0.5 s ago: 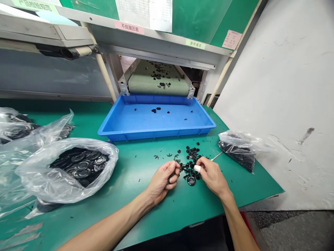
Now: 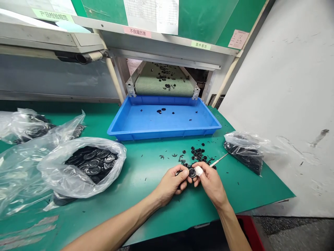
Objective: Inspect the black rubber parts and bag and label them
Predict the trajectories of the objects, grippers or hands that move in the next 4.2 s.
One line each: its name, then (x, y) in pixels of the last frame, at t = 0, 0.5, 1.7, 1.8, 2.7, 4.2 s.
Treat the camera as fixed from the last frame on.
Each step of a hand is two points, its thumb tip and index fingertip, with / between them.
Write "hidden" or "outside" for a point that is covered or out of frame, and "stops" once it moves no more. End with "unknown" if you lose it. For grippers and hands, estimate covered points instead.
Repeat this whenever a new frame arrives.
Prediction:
round black rubber part: (192, 173) (192, 175) (186, 167) (184, 166) hidden hidden
round black rubber part: hidden hidden (197, 180) (197, 180) (197, 171) hidden
left hand: (190, 169)/(188, 176) (192, 172)/(189, 176) (186, 166)/(187, 171) (184, 164)/(185, 163) (190, 170)/(189, 173) (181, 161)/(183, 166)
right hand: (197, 170)/(190, 167) (198, 175)/(192, 169) (209, 169)/(203, 163) (210, 170)/(203, 170) (200, 170)/(197, 166) (209, 168)/(202, 168)

